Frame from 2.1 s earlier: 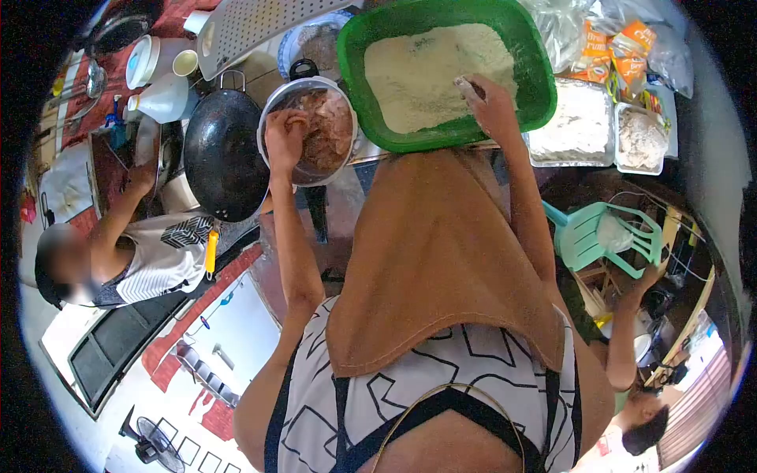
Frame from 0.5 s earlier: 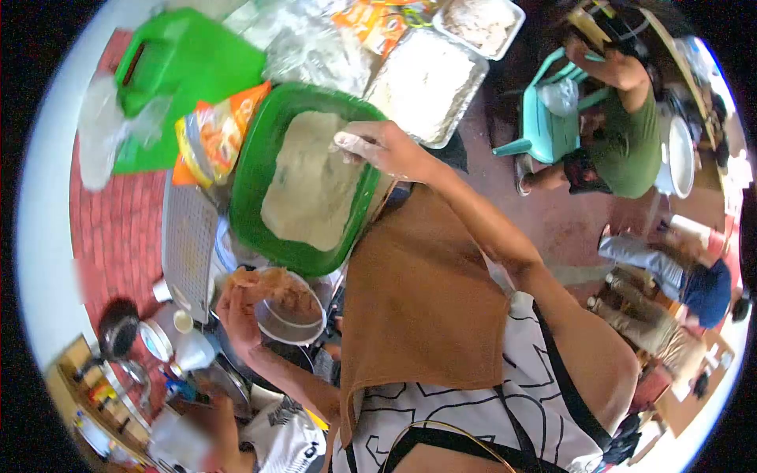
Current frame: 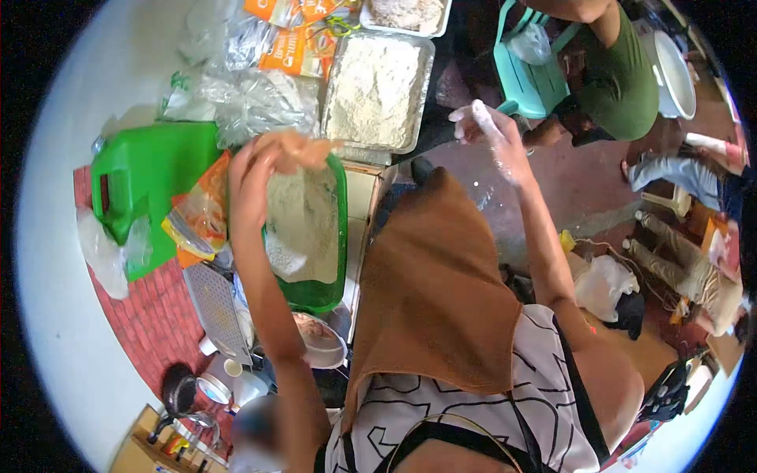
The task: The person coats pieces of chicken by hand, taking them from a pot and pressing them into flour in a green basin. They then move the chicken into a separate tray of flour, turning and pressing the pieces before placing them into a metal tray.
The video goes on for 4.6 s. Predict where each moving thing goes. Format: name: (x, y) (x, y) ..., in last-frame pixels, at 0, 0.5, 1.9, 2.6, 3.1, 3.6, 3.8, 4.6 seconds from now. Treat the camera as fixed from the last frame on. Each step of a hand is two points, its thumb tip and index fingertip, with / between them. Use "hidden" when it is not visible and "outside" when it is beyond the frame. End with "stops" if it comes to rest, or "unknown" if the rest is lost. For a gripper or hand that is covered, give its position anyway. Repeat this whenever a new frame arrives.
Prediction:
raw chicken piece: (303, 151) (379, 113) (382, 101) (382, 101) (382, 101) hidden hidden hidden
left hand: (268, 148)/(273, 138) (383, 102)/(386, 106) (330, 90)/(331, 82) (294, 168)/(293, 159) (298, 202)/(296, 193) (305, 263)/(302, 256) (305, 263)/(302, 254) (284, 267)/(282, 257)
right hand: (477, 106)/(456, 121) (518, 124)/(499, 135) (363, 116)/(359, 99) (348, 114)/(336, 106) (377, 82)/(371, 73) (370, 86)/(373, 58) (361, 107)/(346, 83) (378, 77)/(371, 69)

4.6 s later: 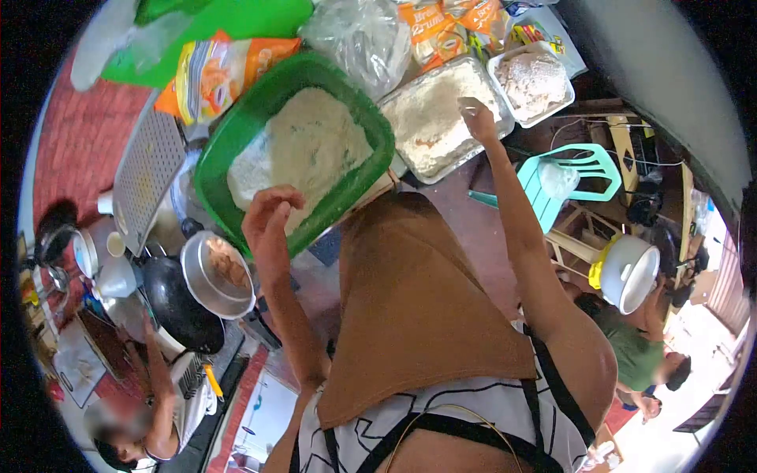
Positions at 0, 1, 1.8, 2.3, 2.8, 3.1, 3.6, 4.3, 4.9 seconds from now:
left hand: (286, 208)/(290, 196) (301, 239)/(303, 230) (321, 258)/(322, 248) (319, 240)/(321, 228) (332, 227)/(334, 216) (330, 235)/(332, 225) (341, 226)/(343, 213) (351, 212)/(356, 203) (351, 222)/(356, 211)
right hand: (460, 111)/(461, 101) (443, 130)/(442, 110) (442, 121)/(453, 106) (461, 104)/(467, 92) (424, 130)/(426, 115) (442, 145)/(451, 129) (408, 138)/(414, 125) (420, 113)/(425, 93) (439, 128)/(439, 107)

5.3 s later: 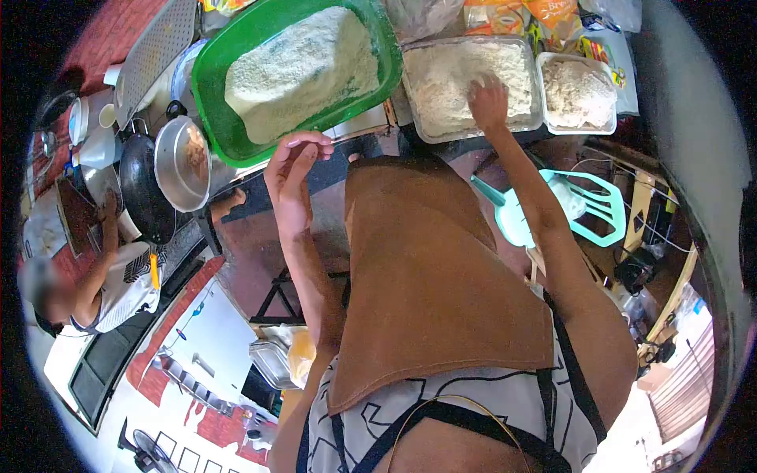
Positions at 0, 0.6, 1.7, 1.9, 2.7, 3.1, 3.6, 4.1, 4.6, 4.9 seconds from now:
raw chicken piece: hidden hidden (510, 105) (492, 100) (496, 92) (484, 65) (210, 90) (206, 107) stops
left hand: (311, 148)/(318, 138) (307, 149)/(314, 140) (288, 145)/(295, 137) (289, 141)/(296, 134) (227, 139)/(233, 131) (173, 149)/(179, 138) (141, 174)/(144, 165) (145, 178)/(145, 171) (153, 176)/(152, 167) (157, 184)/(156, 176)
right hand: (471, 90)/(477, 80) (504, 86)/(512, 82) (504, 100)/(515, 97) (501, 103)/(505, 94) (515, 99)/(519, 89) (523, 83)/(532, 70) (254, 67)/(258, 52) (362, 56)/(366, 38) (238, 96)/(227, 70) (244, 81)/(246, 73)

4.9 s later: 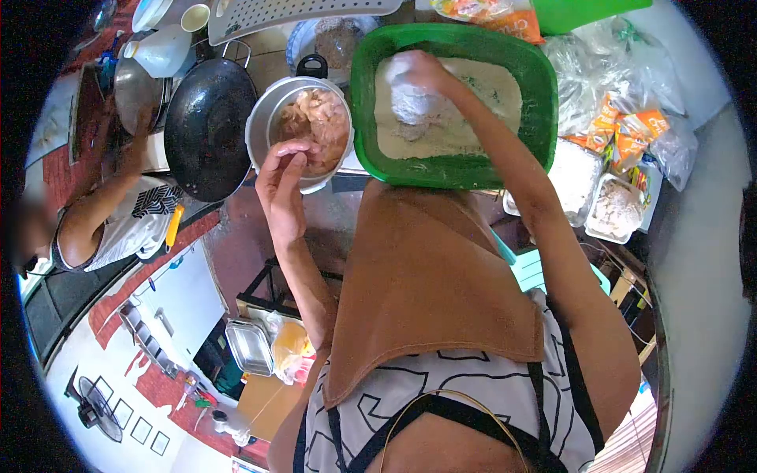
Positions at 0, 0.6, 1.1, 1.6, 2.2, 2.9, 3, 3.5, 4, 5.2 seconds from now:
left hand: (302, 157)/(307, 146) (400, 153)/(403, 141) (354, 157)/(362, 141) (394, 137)/(398, 126) (386, 140)/(393, 126) (383, 140)/(390, 123) (384, 140)/(391, 124) (386, 140)/(393, 125) (384, 139)/(392, 124) (375, 145)/(390, 128)
right hand: (394, 82)/(396, 73) (458, 150)/(469, 139) (424, 116)/(414, 117) (470, 127)/(478, 109) (453, 124)/(458, 88) (405, 88)/(390, 77) (413, 82)/(403, 71) (417, 119)/(408, 87) (410, 98)/(406, 78) (381, 74)/(396, 63)

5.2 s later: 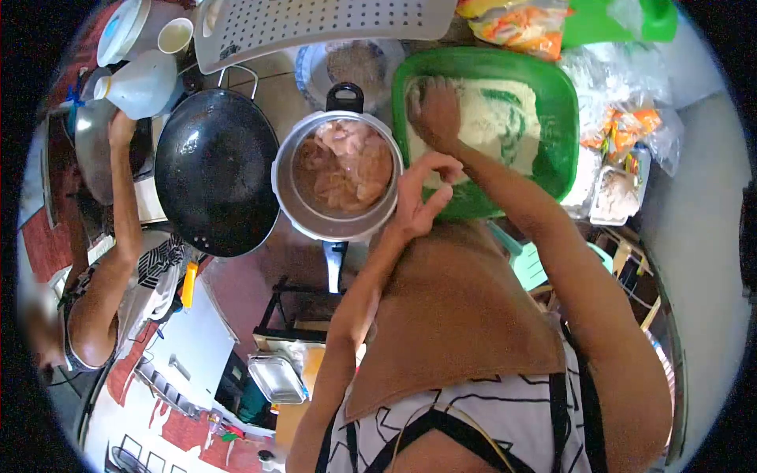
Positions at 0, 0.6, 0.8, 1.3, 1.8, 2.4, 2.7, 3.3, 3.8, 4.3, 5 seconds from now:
raw chicken piece: hidden (449, 95) (456, 95) (449, 100) (431, 95) (436, 110) (432, 115) (435, 110) (452, 109) (449, 109) hidden
left hand: (452, 196)/(454, 172) (449, 188)/(453, 164) (452, 195)/(453, 163) (453, 195)/(455, 166) (455, 194)/(457, 167) (449, 191)/(452, 162) (446, 190)/(451, 157) (447, 194)/(449, 159) (443, 193)/(445, 158) (444, 193)/(449, 163) (443, 194)/(451, 165)
right hand: (409, 98)/(422, 85) (445, 85)/(457, 76) (451, 96)/(463, 84) (441, 98)/(455, 82) (429, 86)/(444, 81) (431, 109)/(444, 92) (428, 118)/(438, 101) (428, 111)/(438, 89) (448, 101)/(456, 89) (445, 106)/(457, 92) (496, 150)/(486, 149)

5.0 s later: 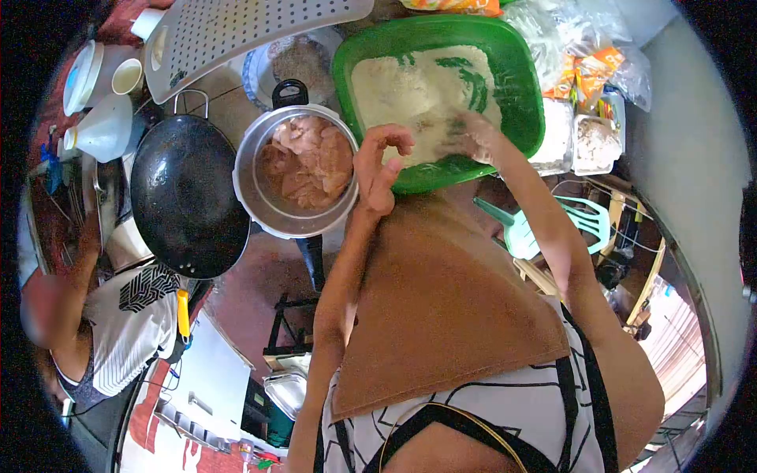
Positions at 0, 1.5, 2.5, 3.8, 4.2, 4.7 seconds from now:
raw chicken piece: hidden (408, 87) hidden (407, 86) (404, 82) (384, 76)
right hand: (457, 116)/(448, 118) (398, 80)/(410, 70) (355, 74)/(360, 82) (403, 80)/(412, 65) (394, 80)/(404, 67) (374, 70)/(386, 62)

